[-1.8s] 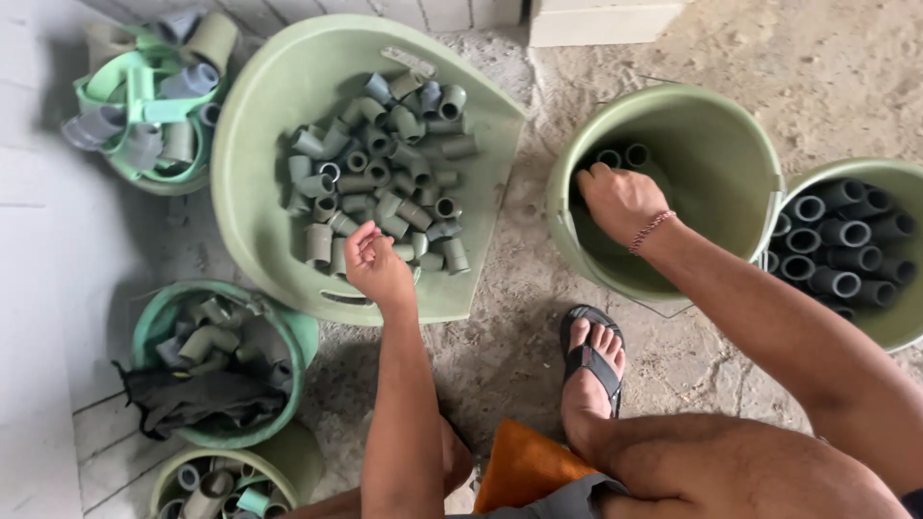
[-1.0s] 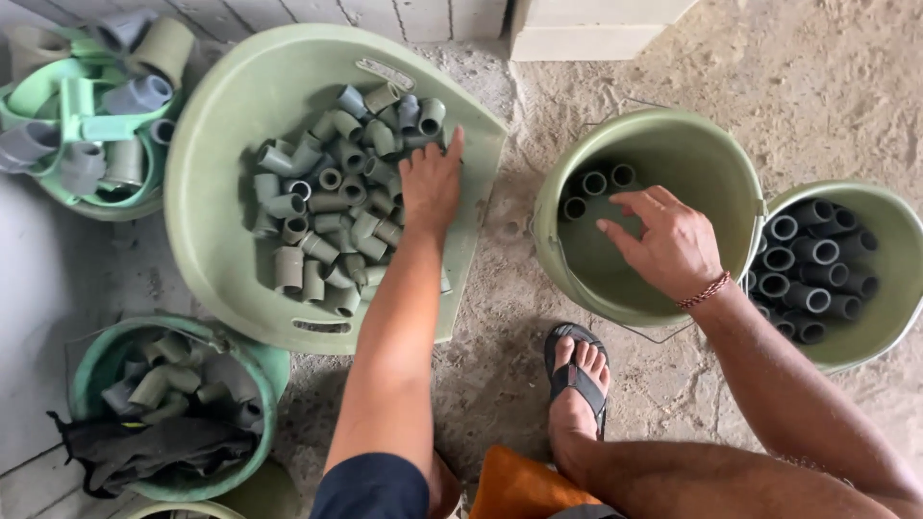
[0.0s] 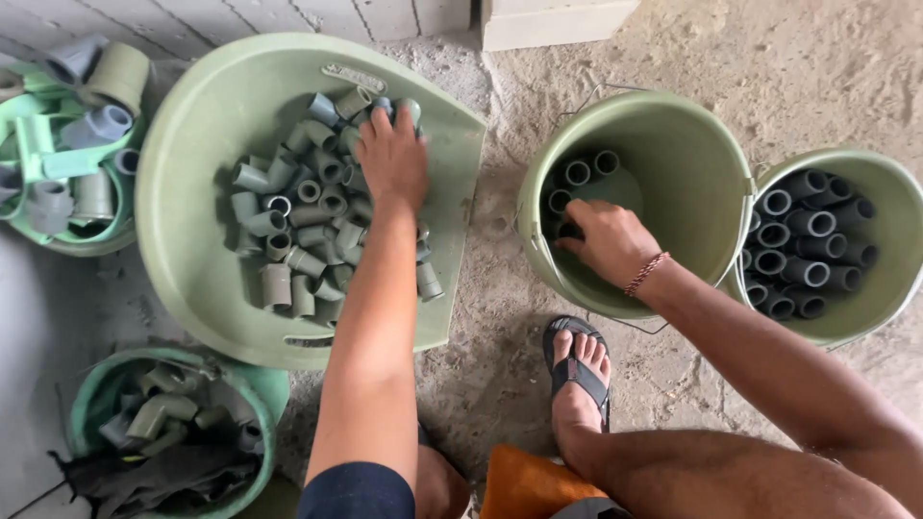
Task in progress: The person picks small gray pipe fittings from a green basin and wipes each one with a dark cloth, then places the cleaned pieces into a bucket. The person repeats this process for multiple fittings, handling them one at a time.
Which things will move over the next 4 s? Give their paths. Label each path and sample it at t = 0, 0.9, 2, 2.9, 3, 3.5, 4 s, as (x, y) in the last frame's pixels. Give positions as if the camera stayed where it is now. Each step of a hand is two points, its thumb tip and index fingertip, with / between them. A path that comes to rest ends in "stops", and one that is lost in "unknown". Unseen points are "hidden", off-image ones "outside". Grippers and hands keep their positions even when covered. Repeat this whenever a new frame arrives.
dark gray cloth: (151, 476) (151, 476) (151, 476) (151, 476) (151, 476) (170, 484) outside
gray pipe fitting: (408, 112) (607, 214) (581, 256) (581, 256) (581, 256) (581, 256) hidden
gray pipe fitting: (398, 142) (398, 142) (394, 189) (610, 261) (605, 268) stops
left hand: (425, 141)/(405, 112) (473, 210)/(464, 187) (366, 197)/(372, 193) (317, 258)/(311, 254) (309, 247)/(307, 238) (81, 510)/(70, 453) outside
right hand: (562, 246)/(574, 223) (605, 234)/(606, 193) (602, 219)/(600, 192) (602, 282)/(595, 242) (620, 272)/(611, 224) (544, 301)/(513, 230) (359, 454)/(339, 410)

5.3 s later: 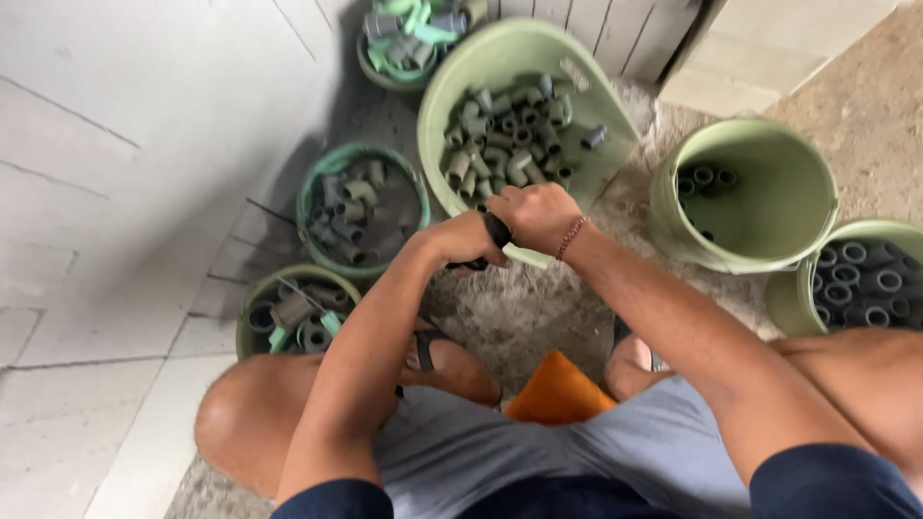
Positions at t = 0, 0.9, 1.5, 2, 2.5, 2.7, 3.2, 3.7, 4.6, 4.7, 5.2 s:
dark gray cloth: (490, 238) (490, 280) hidden hidden (514, 271) (513, 265) hidden hidden (541, 203) (552, 181) (631, 78)
left hand: (505, 264)/(499, 252) (499, 268)/(503, 274) (514, 283)/(514, 284) (526, 292)/(526, 290) (532, 271)/(528, 278) (524, 287)/(508, 291) (522, 285)/(518, 287) (520, 285)/(520, 285) (536, 199)/(537, 202) (533, 183)/(536, 187) (588, 31)/(586, 27)
right hand: (505, 215)/(501, 209) (497, 263)/(478, 244) (529, 307)/(532, 308) (539, 323)/(548, 319) (506, 264)/(510, 233) (524, 253)/(525, 255) (535, 299)/(540, 300) (537, 307)/(540, 307) (567, 167)/(571, 161) (593, 148)/(585, 142) (654, 23)/(648, 36)

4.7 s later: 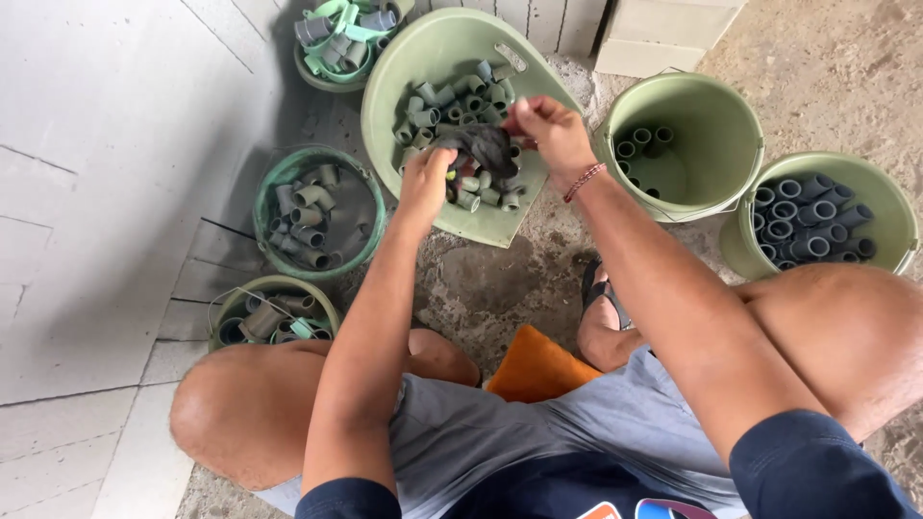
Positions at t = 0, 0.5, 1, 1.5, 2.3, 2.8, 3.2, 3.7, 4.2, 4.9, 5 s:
dark gray cloth: (479, 148) (527, 37) outside outside (628, 23) (627, 4) (628, 63) (590, 54) (595, 62) (595, 51) (611, 50)
gray pipe fitting: hidden hidden hidden (522, 131) (584, 55) (593, 57) (607, 49) hidden hidden hidden hidden
left hand: (458, 152)/(466, 156) outside outside (530, 139)/(520, 123) (569, 62)/(578, 60) (577, 56)/(593, 66) (601, 71)/(601, 44) (593, 67)/(596, 90) (575, 76)/(588, 89) (578, 69)/(587, 80) (589, 80)/(595, 85)
right hand: (508, 110)/(505, 107) outside outside (677, 12)/outside (600, 50)/(613, 21) (630, 37)/(616, 40) (644, 5)/(617, 61) (598, 71)/(613, 41) (594, 86)/(605, 67) (588, 76)/(601, 54) (607, 66)/(624, 60)

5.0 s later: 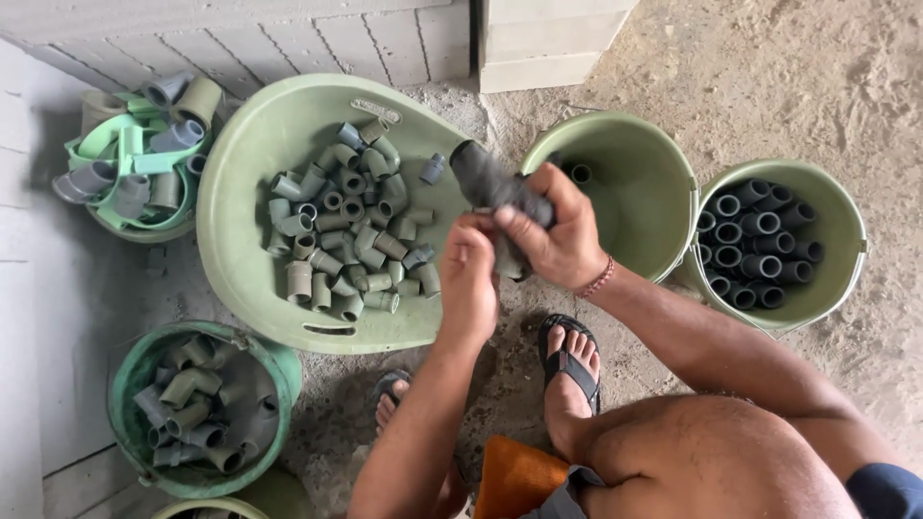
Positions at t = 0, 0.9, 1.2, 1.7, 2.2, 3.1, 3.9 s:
dark gray cloth: (499, 192) (523, 182) (481, 205) (460, 229) (490, 284) (351, 250) (424, 231)
gray pipe fitting: hidden (483, 226) (484, 224) (486, 220) (489, 216) (599, 183) (604, 182)
left hand: (483, 229)/(492, 226) (455, 226)/(464, 220) (481, 223)/(490, 219) (416, 210)/(466, 196) (460, 212)/(463, 194) (311, 231)/(317, 217) (415, 212)/(421, 198)
right hand: (500, 218)/(520, 200) (518, 218)/(525, 157) (490, 205)/(499, 190) (474, 260)/(463, 235) (481, 237)/(475, 192) (603, 198)/(609, 185) (566, 160)/(578, 151)

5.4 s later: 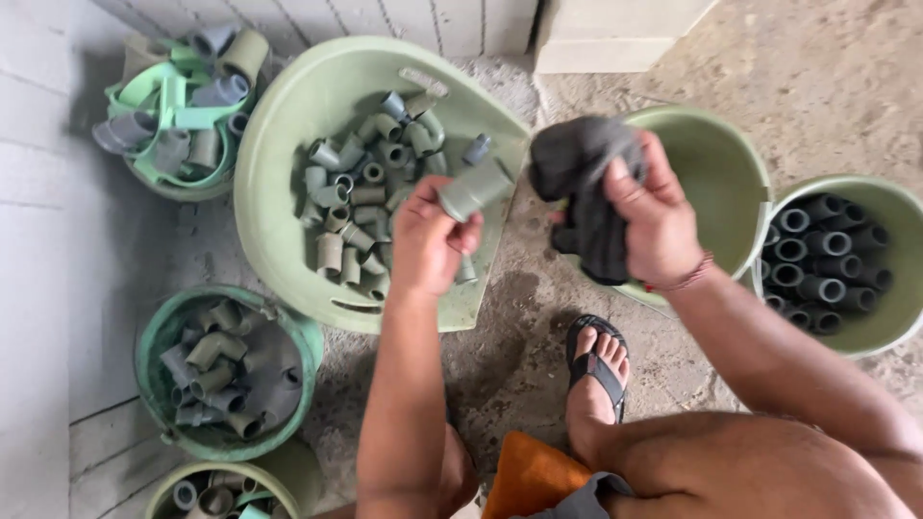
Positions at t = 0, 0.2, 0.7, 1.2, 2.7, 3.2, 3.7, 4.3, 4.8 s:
dark gray cloth: (588, 187) (576, 224) (655, 212) (626, 271) (584, 249) (578, 247) (536, 200) (426, 232) (455, 239)
gray pipe fitting: (475, 189) (515, 239) (537, 216) (520, 216) (551, 239) (546, 207) (567, 219) (654, 211) (652, 214)
left hand: (458, 201)/(460, 195) (535, 230)/(533, 235) (529, 224)/(531, 212) (497, 219)/(514, 206) (554, 254)/(556, 225) (530, 226)/(535, 187) (615, 262)/(545, 196) (425, 211)/(375, 193) (465, 217)/(413, 195)
right hand: (610, 177)/(610, 145) (562, 267)/(573, 215) (636, 165)/(629, 147) (612, 185)/(597, 210) (569, 232)/(593, 220) (583, 210)/(556, 168) (587, 202)/(565, 186) (654, 221)/(663, 205) (664, 213)/(674, 189)

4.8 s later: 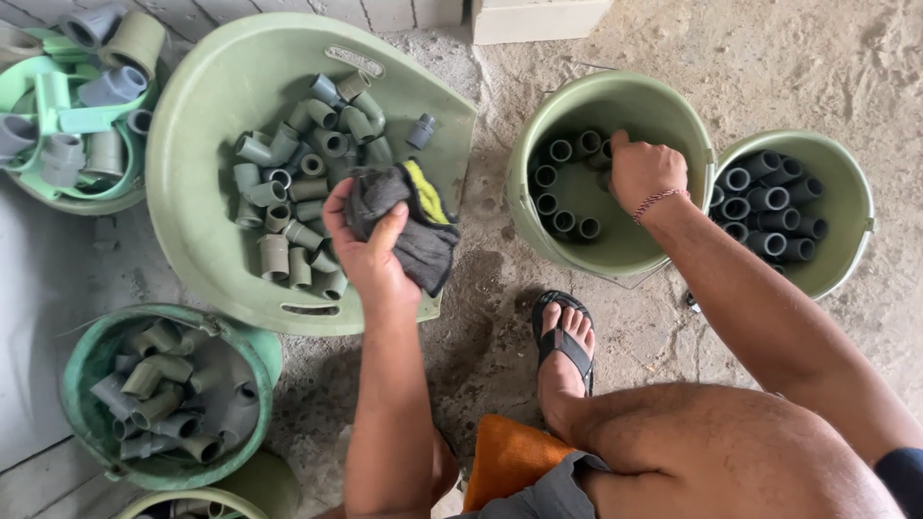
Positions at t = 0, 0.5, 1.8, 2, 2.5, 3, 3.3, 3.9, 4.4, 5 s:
dark gray cloth: (404, 223) (545, 171) (585, 166) (590, 165) (580, 164) (544, 176) (546, 197) (623, 104) (578, 167) (621, 133)
gray pipe fitting: (607, 179) hidden hidden hidden hidden hidden (688, 155) hidden hidden hidden
gray pipe fitting: (307, 189) (307, 189) hidden hidden (366, 120) (429, 145) (465, 160) (531, 186) (522, 193) (481, 155)
left hand: (411, 199)/(353, 179) (510, 201)/(508, 144) (305, 191)/(313, 191) (317, 187)/(302, 181) (367, 145)/(368, 129) (497, 189)/(526, 182) (508, 197)/(512, 173) (528, 210)/(511, 170) (523, 203)/(520, 170) (478, 170)/(485, 159)
right hand: (618, 177)/(627, 152) (537, 166)/(545, 106) (587, 155)/(585, 109) (595, 153)/(592, 108) (602, 139)/(592, 103) (552, 180)/(545, 151) (543, 208)/(557, 175) (615, 111)/(620, 81) (558, 190)/(580, 146) (601, 139)/(625, 91)

